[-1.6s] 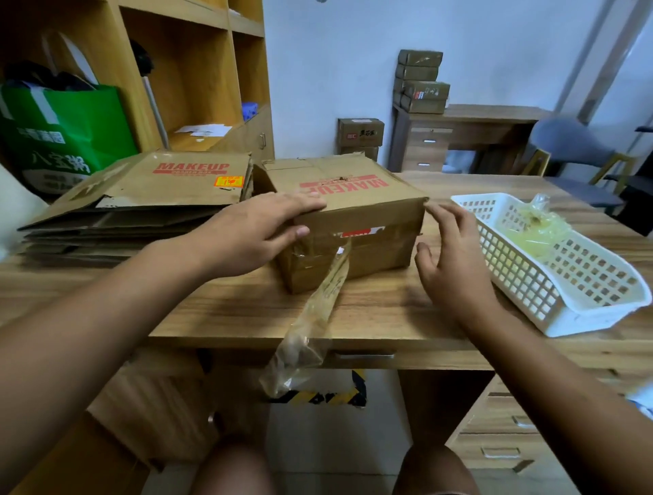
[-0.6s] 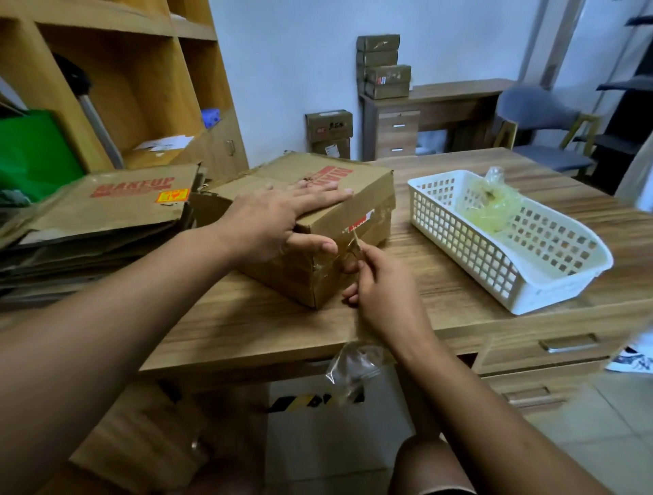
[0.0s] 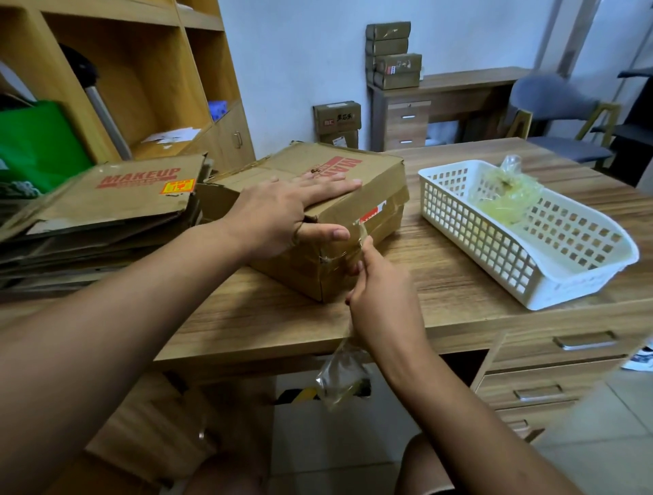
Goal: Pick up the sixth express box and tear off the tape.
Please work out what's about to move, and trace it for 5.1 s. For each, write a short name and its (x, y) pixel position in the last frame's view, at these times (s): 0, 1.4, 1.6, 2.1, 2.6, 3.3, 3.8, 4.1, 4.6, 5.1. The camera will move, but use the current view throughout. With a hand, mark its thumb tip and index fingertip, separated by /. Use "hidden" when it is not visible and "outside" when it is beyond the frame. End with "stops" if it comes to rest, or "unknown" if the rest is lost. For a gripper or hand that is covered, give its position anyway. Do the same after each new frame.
brown cardboard box with red MAKEUP print: (316, 216) (301, 214) (301, 217) (287, 214) (285, 216) (287, 218) (292, 220) (291, 218) (273, 217) (281, 226)
strip of clear packing tape: (345, 352) (392, 306) (384, 303) (346, 296) (338, 289) (326, 296) (277, 312) (305, 301) (286, 279) (270, 299)
left hand: (348, 229)/(362, 176) (359, 214)/(347, 167) (326, 216)/(340, 182) (336, 206)/(345, 168) (336, 204)/(342, 167) (337, 202)/(340, 171) (348, 201)/(349, 171) (332, 200)/(330, 173) (280, 209)/(299, 187) (296, 208)/(307, 184)
right hand: (363, 260)/(358, 230) (406, 245)/(424, 212) (400, 256)/(414, 199) (381, 245)/(377, 222) (374, 274)/(365, 253) (352, 324)/(335, 299) (281, 376)/(252, 364) (322, 309)/(323, 290) (252, 297)/(286, 234) (272, 298)/(263, 263)

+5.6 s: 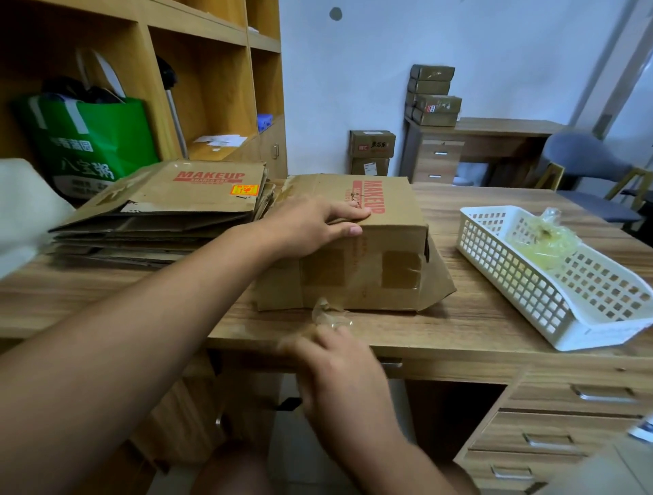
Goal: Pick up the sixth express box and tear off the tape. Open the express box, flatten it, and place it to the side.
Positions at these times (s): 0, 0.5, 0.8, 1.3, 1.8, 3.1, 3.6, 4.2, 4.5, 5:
strip of clear packing tape: (326, 318) (333, 303) (466, 205) (526, 184) outside (584, 288) (582, 281) (573, 264) stops
white plastic basket: (553, 277) (553, 277) (553, 277) (553, 277) (553, 277) (553, 277) (567, 280) (570, 290) (563, 287) (563, 287)
left hand: (362, 226)/(372, 206) (361, 227)/(370, 207) (359, 229)/(372, 208) (336, 237)/(362, 217) (338, 237)/(364, 228) (336, 236)/(358, 213) (337, 235)/(360, 212) (340, 236)/(363, 211) (339, 238)/(368, 217) (276, 236)/(325, 216)
right hand: (295, 369)/(274, 353) (375, 309)/(360, 296) (448, 196)/(444, 152) (519, 181)/(511, 148) (641, 50)/outside (561, 263)/(552, 274) (548, 262)/(549, 251) (555, 217)/(537, 240) (552, 206)/(536, 185) (409, 256)/(384, 203)

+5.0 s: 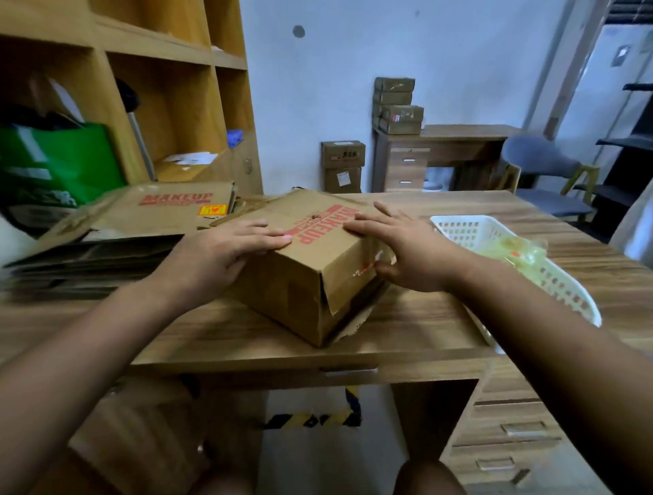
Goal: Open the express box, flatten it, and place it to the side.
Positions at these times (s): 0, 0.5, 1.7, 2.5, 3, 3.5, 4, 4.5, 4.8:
brown cardboard box with red MAKEUP print: (306, 260) (317, 263) (320, 257) (319, 261) (329, 258) (332, 257) (328, 257) (338, 258) (335, 258)
left hand: (243, 255)/(289, 233) (233, 246)/(271, 218) (297, 278)/(312, 240) (286, 248)/(302, 226) (308, 236)/(320, 217) (310, 232)/(314, 215) (308, 235)/(314, 221) (319, 235)/(319, 225) (314, 233)/(323, 225)
right hand: (373, 265)/(345, 216) (355, 306)/(336, 240) (344, 274)/(342, 245) (347, 362)/(341, 327) (356, 290)/(378, 282) (360, 262)/(405, 264) (357, 272)/(398, 256) (415, 292)/(425, 270) (370, 296)/(368, 257)

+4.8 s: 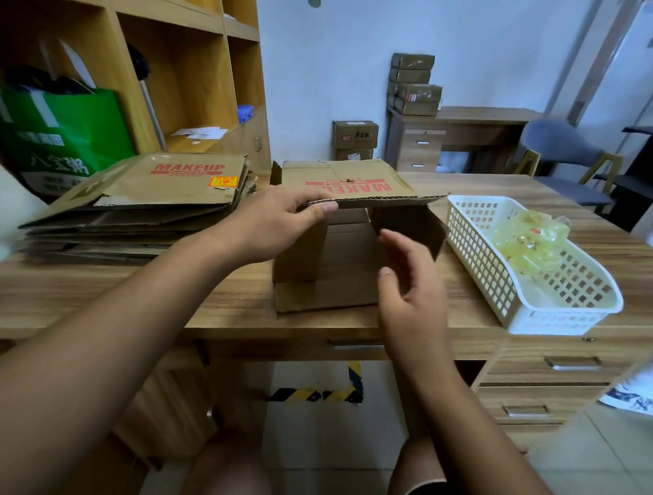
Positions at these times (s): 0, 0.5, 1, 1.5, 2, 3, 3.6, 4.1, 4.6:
brown cardboard box with red MAKEUP print: (352, 230) (352, 229) (357, 235) (333, 255) (325, 265) (333, 235) (152, 144) (144, 180) (157, 193)
left hand: (332, 202)/(341, 196) (333, 199)/(340, 193) (361, 247)/(373, 234) (336, 275)/(353, 260) (272, 265)/(265, 247) (272, 244)/(271, 217) (63, 152)/(62, 130) (82, 182)/(87, 175) (127, 201)/(116, 197)
right hand: (387, 269)/(387, 229) (334, 274)/(326, 234) (304, 310)/(282, 279) (406, 245)/(385, 234) (395, 274)/(393, 256) (403, 283)/(401, 256) (237, 162)/(232, 141) (202, 172)/(195, 166) (195, 194)/(204, 192)

